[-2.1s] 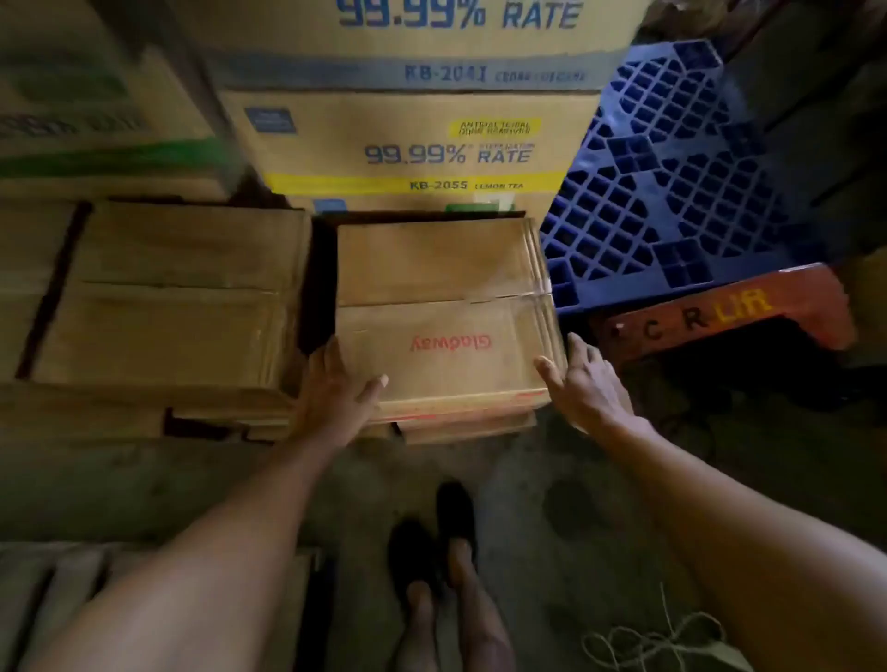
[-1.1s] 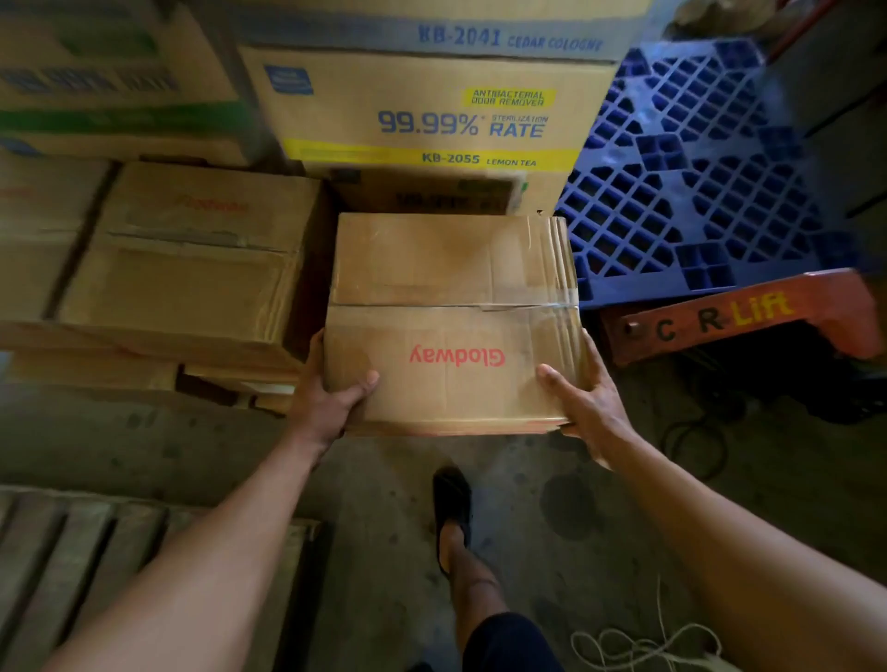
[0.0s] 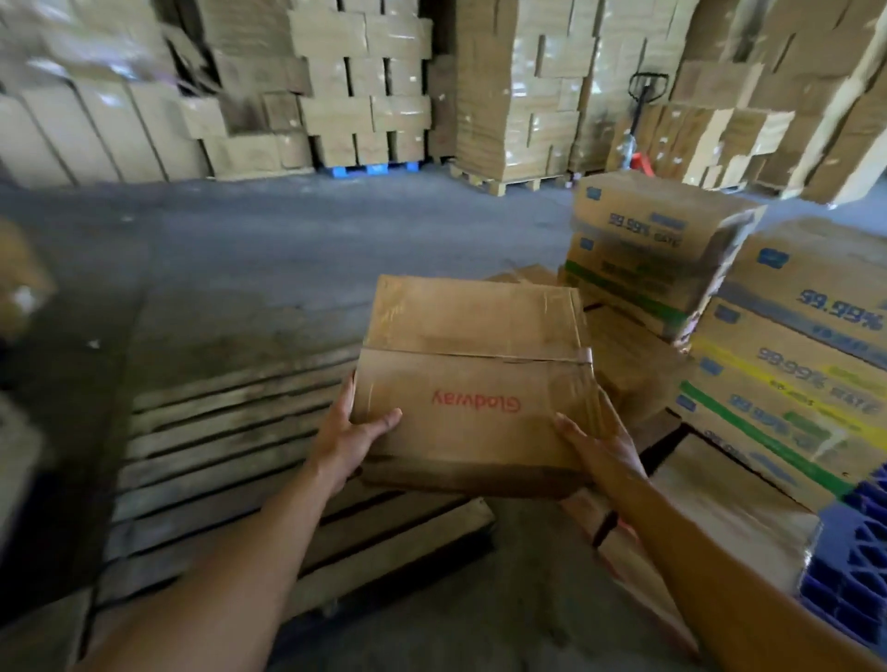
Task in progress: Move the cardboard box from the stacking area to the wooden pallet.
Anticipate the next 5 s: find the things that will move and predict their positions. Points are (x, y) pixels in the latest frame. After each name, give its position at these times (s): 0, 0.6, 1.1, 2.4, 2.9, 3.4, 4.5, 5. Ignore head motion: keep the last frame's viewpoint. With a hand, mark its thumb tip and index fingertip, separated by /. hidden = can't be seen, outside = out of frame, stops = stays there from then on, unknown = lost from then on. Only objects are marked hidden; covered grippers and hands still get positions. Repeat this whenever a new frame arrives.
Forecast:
Glodway cardboard box: (475, 381) (236, 399) (137, 404) (173, 399) (178, 413) (181, 420) stops
left hand: (401, 409)/(359, 369) (119, 446)/(66, 414) (26, 436)/(1, 412) (117, 408)/(107, 401) (119, 425)/(107, 417) (117, 433)/(105, 425) (323, 334)/(324, 335) (550, 321)/(560, 303)
right hand: (556, 411)/(594, 382) (288, 408)/(335, 370) (169, 389)/(193, 369) (186, 387)/(196, 374) (189, 403)/(209, 391) (189, 409)/(210, 396) (408, 337)/(445, 342) (645, 358)/(687, 367)

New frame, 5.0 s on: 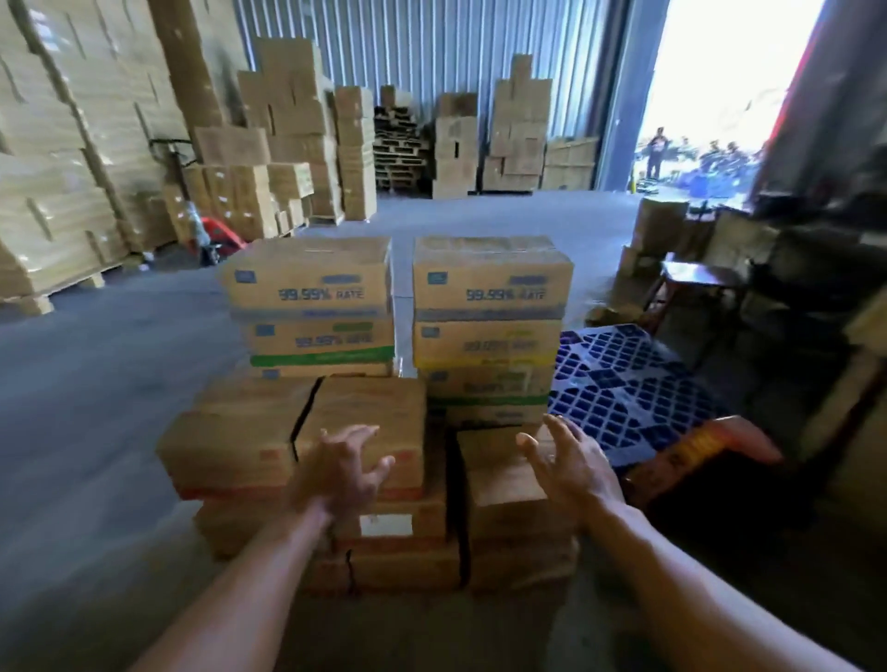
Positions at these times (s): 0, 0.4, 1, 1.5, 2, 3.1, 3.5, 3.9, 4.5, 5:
Glodway cardboard box: (510, 482) (510, 482) (510, 482) (510, 482) (516, 465) (592, 460) outside hidden hidden hidden
left hand: (389, 458)/(374, 427) (504, 371)/(495, 353) (519, 413)/(502, 409) (493, 481)/(466, 475) (489, 487)/(476, 477) (576, 529)/(532, 505) outside unknown
right hand: (523, 431)/(537, 409) (593, 366)/(615, 359) (577, 404)/(586, 402) (570, 476)/(581, 471) (569, 472)/(576, 469) (682, 447)/(657, 433) (611, 549)/(576, 490) outside unknown

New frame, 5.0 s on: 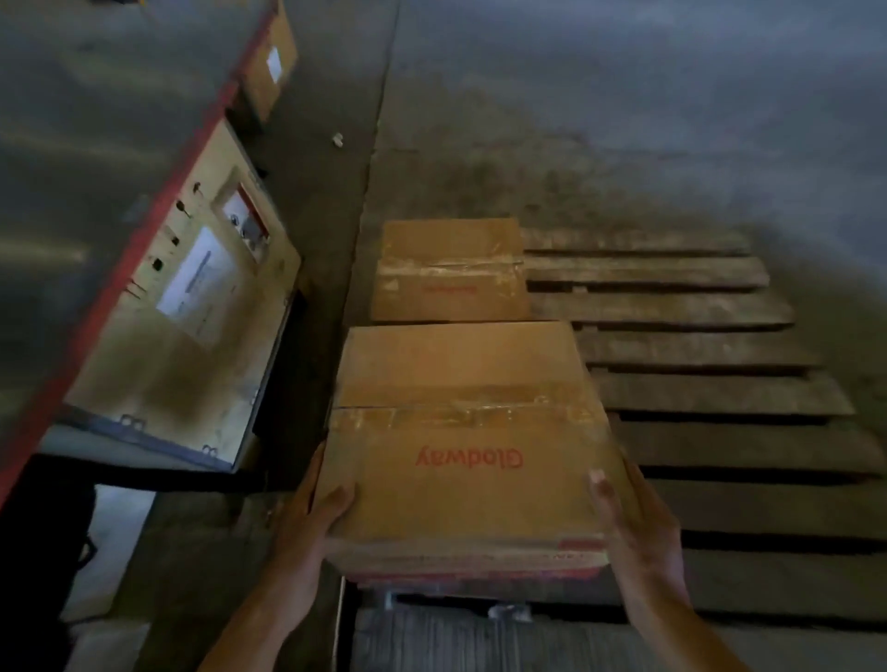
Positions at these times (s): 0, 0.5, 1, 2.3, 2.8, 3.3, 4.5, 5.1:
Glodway cardboard box: (468, 443) (449, 413) (450, 400) stops
left hand: (355, 483)/(340, 444) (370, 441)/(363, 414) (376, 441)/(364, 412) (803, 526)/(768, 482) outside outside outside outside
right hand: (591, 464)/(595, 448) (529, 442)/(554, 429) (525, 432)/(549, 418) outside unknown

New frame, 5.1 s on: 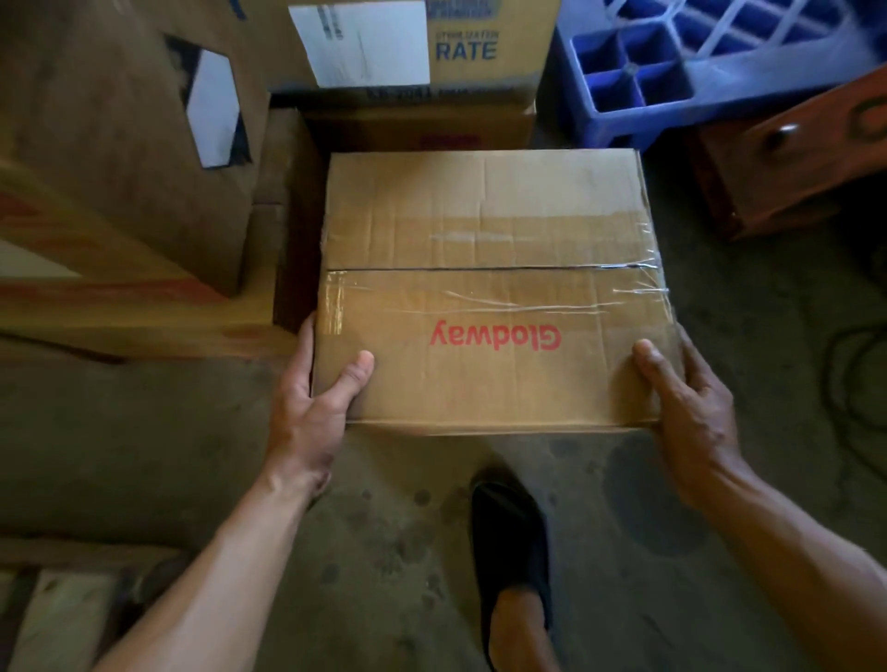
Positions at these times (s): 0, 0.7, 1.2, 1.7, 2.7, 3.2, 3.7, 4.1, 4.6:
Glodway cardboard box: (492, 288) (296, 647) outside hidden hidden hidden hidden hidden hidden
left hand: (369, 353)/(338, 308) outside unknown
right hand: (649, 350)/(665, 310) outside unknown

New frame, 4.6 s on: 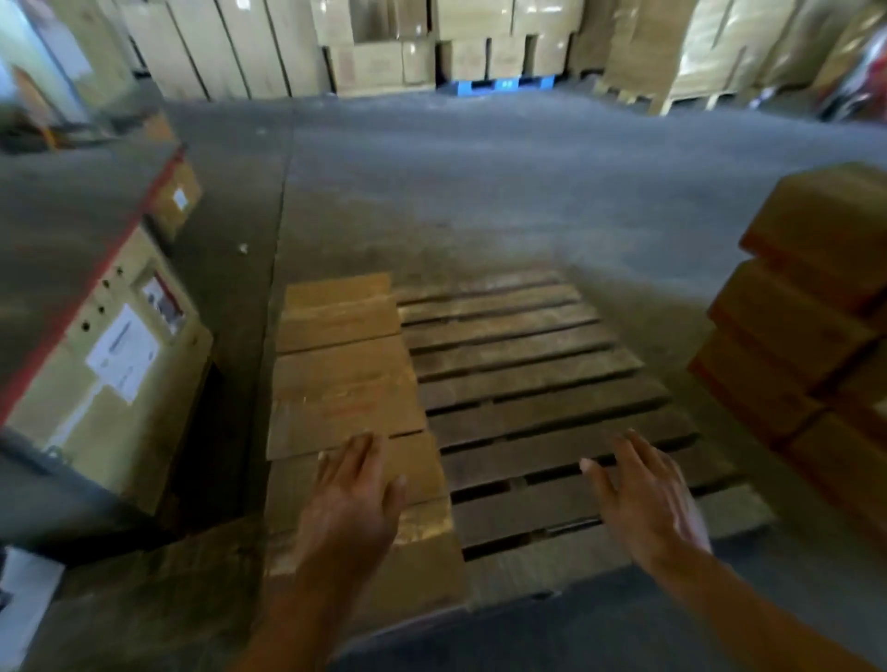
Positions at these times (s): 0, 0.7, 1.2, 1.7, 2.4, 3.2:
left hand: (400, 473)/(375, 433) outside outside outside outside outside

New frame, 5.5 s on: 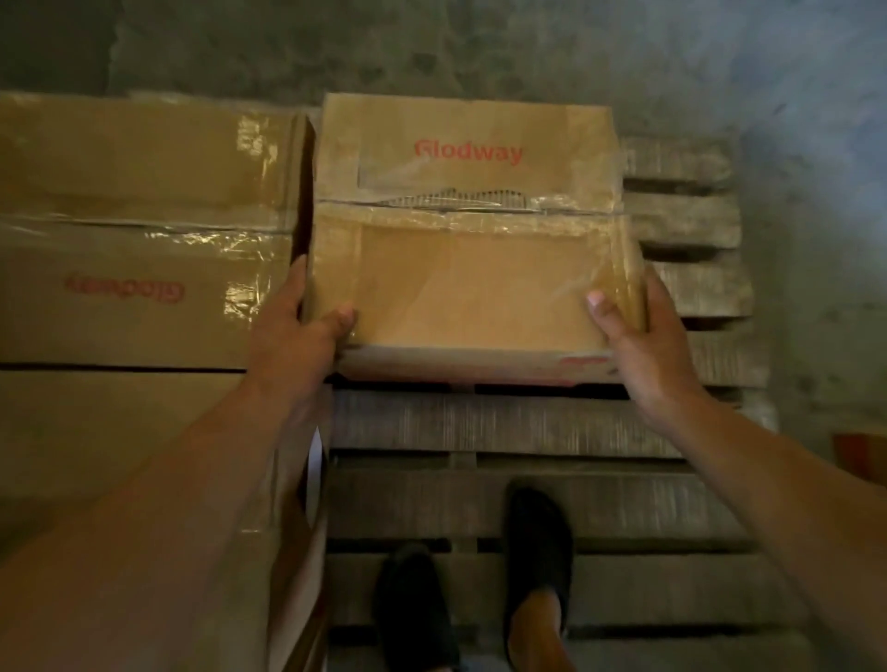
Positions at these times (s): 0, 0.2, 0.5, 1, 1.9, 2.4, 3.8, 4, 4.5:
Glodway cardboard box: outside outside outside outside outside outside outside outside (802, 252)
left hand: (352, 306)/(316, 257) (358, 307)/(311, 260) (346, 320)/(296, 278) (353, 346)/(335, 313) outside outside outside outside (726, 316)/(698, 282)
right hand: (591, 288)/(608, 257) (578, 301)/(599, 271) (557, 315)/(581, 285) (547, 322)/(574, 301) outside outside outside outside outside

